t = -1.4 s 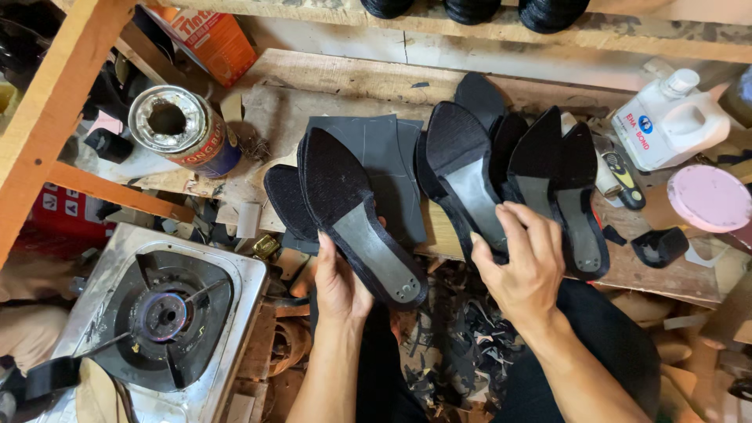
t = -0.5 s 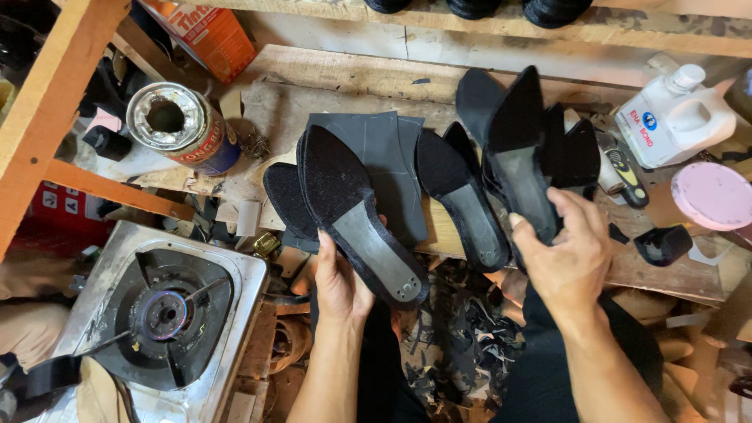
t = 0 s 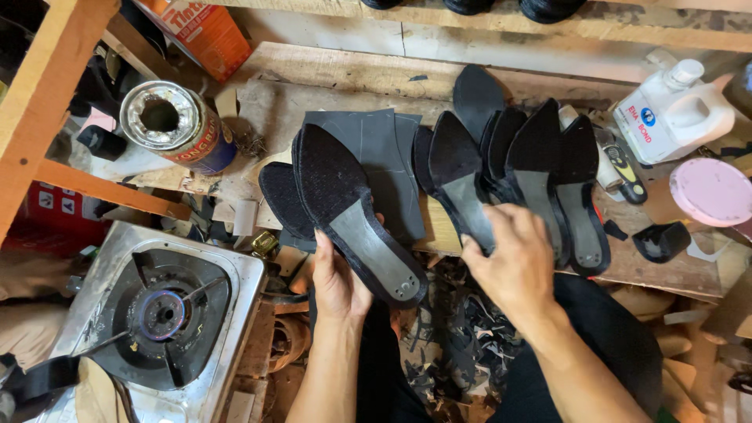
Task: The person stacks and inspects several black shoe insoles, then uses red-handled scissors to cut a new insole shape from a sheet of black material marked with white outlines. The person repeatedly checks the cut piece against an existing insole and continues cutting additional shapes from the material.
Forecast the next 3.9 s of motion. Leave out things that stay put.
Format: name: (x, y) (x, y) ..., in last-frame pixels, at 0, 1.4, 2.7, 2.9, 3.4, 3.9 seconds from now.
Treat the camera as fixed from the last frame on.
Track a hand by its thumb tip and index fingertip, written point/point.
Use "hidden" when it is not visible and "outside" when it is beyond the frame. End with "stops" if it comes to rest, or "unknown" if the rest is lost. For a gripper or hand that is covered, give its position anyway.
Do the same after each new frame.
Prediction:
stack of black insoles: (348, 215) (347, 215) (418, 194) (421, 196) (424, 201) (426, 205)
black insole with grey shank: (461, 182) (552, 166) stops
black insole with grey shank: (421, 159) (458, 184) (435, 187) (438, 190) (441, 194) (443, 199)
left hand: (318, 233)/(349, 203) (315, 231)/(351, 200) (390, 204)/(391, 179) (396, 204)/(393, 179) (401, 215)/(393, 182) (402, 214)/(398, 184)
right hand: (470, 240)/(489, 207) (466, 236)/(482, 209) (440, 264)/(461, 221) (446, 266)/(464, 224) (454, 280)/(469, 236) (456, 283)/(467, 235)

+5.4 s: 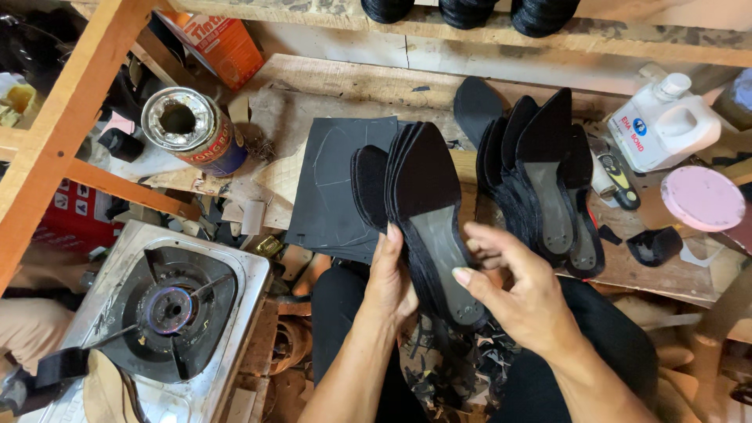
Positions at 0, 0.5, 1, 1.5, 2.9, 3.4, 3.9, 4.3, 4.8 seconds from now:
stack of black insoles: (425, 217) (436, 223) (439, 237) (446, 235) (678, 36) (679, 26) (680, 16) stops
black insole with grey shank: (435, 221) (454, 221) (455, 237) (475, 227) (683, 36) hidden hidden hidden hidden
black insole with grey shank: (582, 209) (582, 209) (582, 209) (582, 209) (582, 209) (582, 209) (582, 209) (582, 209) (573, 190)
left hand: (391, 226)/(419, 211) (401, 227)/(420, 209) (395, 235)/(407, 213) (389, 237)/(431, 238) (394, 184)/(381, 161) (397, 186)/(386, 165) stops
right hand: (459, 276)/(467, 229) (471, 267)/(471, 233) (470, 280)/(465, 242) (481, 264)/(486, 231) (718, 0)/outside unknown

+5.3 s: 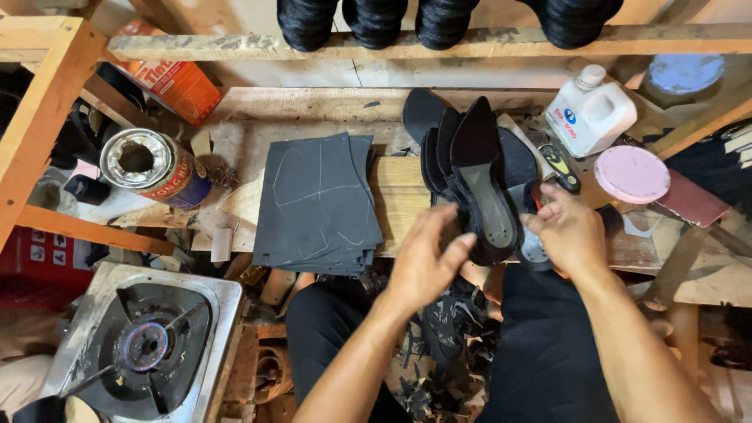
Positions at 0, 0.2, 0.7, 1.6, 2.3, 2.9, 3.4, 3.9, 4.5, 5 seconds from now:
black insole with grey shank: (525, 197) (548, 180) (349, 207) (344, 203) (343, 199) (337, 202) (341, 236) (370, 255) (380, 263) (382, 267)
flat dark grey sole cutout: (423, 115) (423, 115) (423, 115) (422, 113) (420, 112) (398, 82) (387, 158) (427, 274) (427, 291) (428, 291)
left hand: (472, 235)/(454, 202) (475, 243)/(459, 209) (344, 197)/(336, 177) (340, 200)/(327, 171) (342, 198)/(321, 167) (333, 198)/(310, 171) (351, 241)/(367, 200) (388, 271)/(400, 251) (382, 287)/(402, 258) (391, 288)/(411, 261)
right hand: (524, 221)/(541, 193) (560, 200)/(567, 183) (499, 124)/(508, 108) (413, 138)/(439, 115) (416, 140)/(436, 117) (405, 93)/(395, 63) (410, 185)/(400, 164) (444, 281)/(438, 249) (446, 301)/(444, 266) (451, 297)/(449, 265)

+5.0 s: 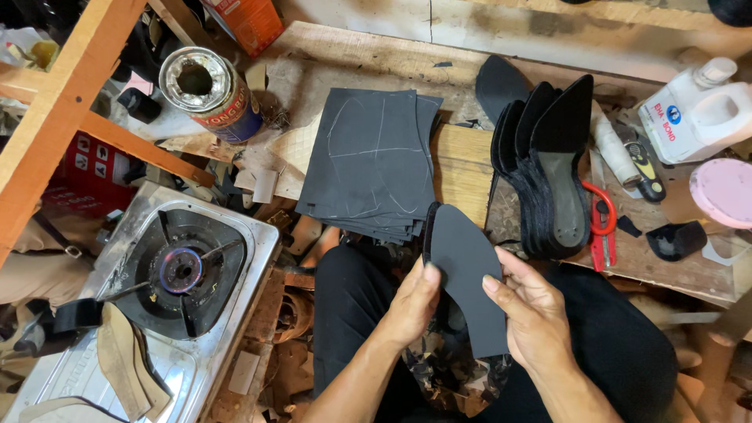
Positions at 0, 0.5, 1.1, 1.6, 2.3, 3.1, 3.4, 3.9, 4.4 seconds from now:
black insole with grey shank: (430, 241) (439, 237) (450, 233) (465, 272) (485, 331) (489, 335) (488, 335) hidden hidden
flat dark grey sole cutout: (466, 275) (465, 275) (458, 276) (458, 283) (463, 255) (460, 261) (457, 266) (471, 276) (468, 287)
left hand: (432, 265)/(454, 241) (442, 266)/(459, 249) (434, 267)/(439, 243) (432, 255)/(441, 244) (427, 211)/(433, 214) (428, 220)/(440, 217) (427, 238)/(437, 227) (446, 269)/(438, 218) (440, 276)/(440, 225)
right hand: (490, 285)/(493, 252) (483, 285)/(489, 253) (476, 305)/(483, 274) (475, 305)/(476, 280) (497, 306)/(483, 284) (489, 316)/(493, 290) (489, 320)/(490, 298) (497, 321)/(495, 299) (495, 337)/(498, 327)

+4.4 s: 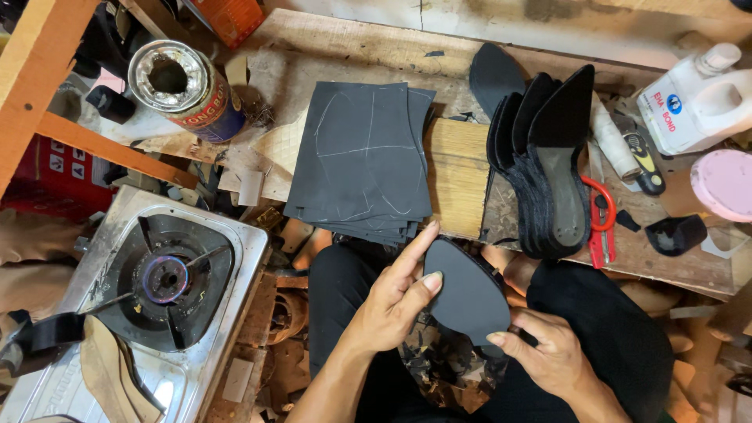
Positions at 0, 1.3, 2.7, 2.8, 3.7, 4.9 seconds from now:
black insole with grey shank: hidden (498, 305) (523, 190) (561, 166) hidden hidden
pile of black insoles: (541, 165) (541, 165) (541, 165) (544, 169) (468, 206) outside
flat dark grey sole cutout: (466, 291) (481, 208) (640, 181) (640, 181) (640, 181) (614, 167)
left hand: (436, 280)/(436, 226) (475, 216)/(475, 192) (479, 158)/(499, 152) (487, 163)/(486, 153) (470, 223)/(443, 191) outside
right hand: (493, 336)/(495, 325) (496, 272)/(514, 236) (537, 238)/(550, 205) (558, 221)/(579, 193) (529, 260)/(541, 200) (601, 211)/(618, 188)

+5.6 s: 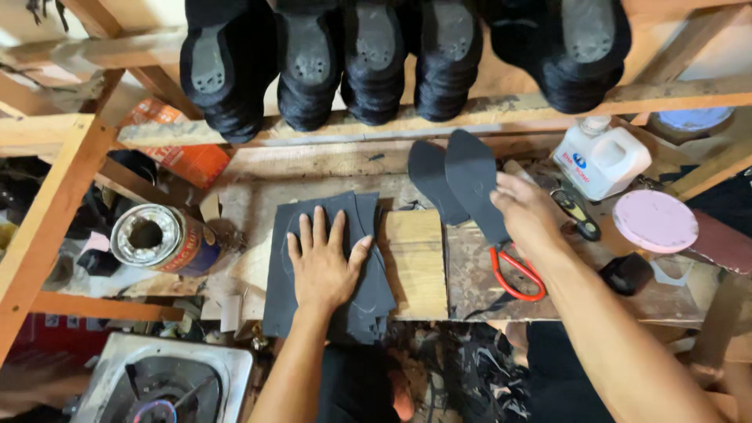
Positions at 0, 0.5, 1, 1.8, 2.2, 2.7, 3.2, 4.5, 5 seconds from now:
flat dark grey sole cutout: (475, 182) (433, 169) (411, 158) (383, 163) (383, 163) (382, 161) (358, 165) (368, 184) (368, 184)
flat dark grey sole cutout: (432, 179) (421, 169) (403, 160) (384, 167) (384, 167) (383, 165) (358, 168) (367, 188) (367, 188)
red-handled scissors: (512, 268) (512, 268) (512, 268) (512, 268) (512, 268) (512, 268) (512, 268) (545, 283) (546, 328)
black sheet with white outlines: (323, 268) (323, 268) (323, 268) (323, 268) (323, 268) (328, 263) (321, 282) (318, 253) (499, 318)
left hand: (369, 240)/(339, 213) (370, 239)/(339, 212) (372, 237)/(341, 212) (370, 234)/(339, 210) (350, 238)/(330, 219) (324, 321)/(346, 323) (313, 346)/(336, 350) (294, 295)/(307, 260) (428, 374)/(442, 353)
right hand: (490, 188)/(492, 169) (420, 198)/(439, 164) (403, 182)/(413, 153) (472, 224)/(473, 210) (396, 191)/(401, 171) (388, 188)/(401, 154) (361, 194)/(370, 162) (514, 292)/(501, 272) (529, 242)/(490, 269)

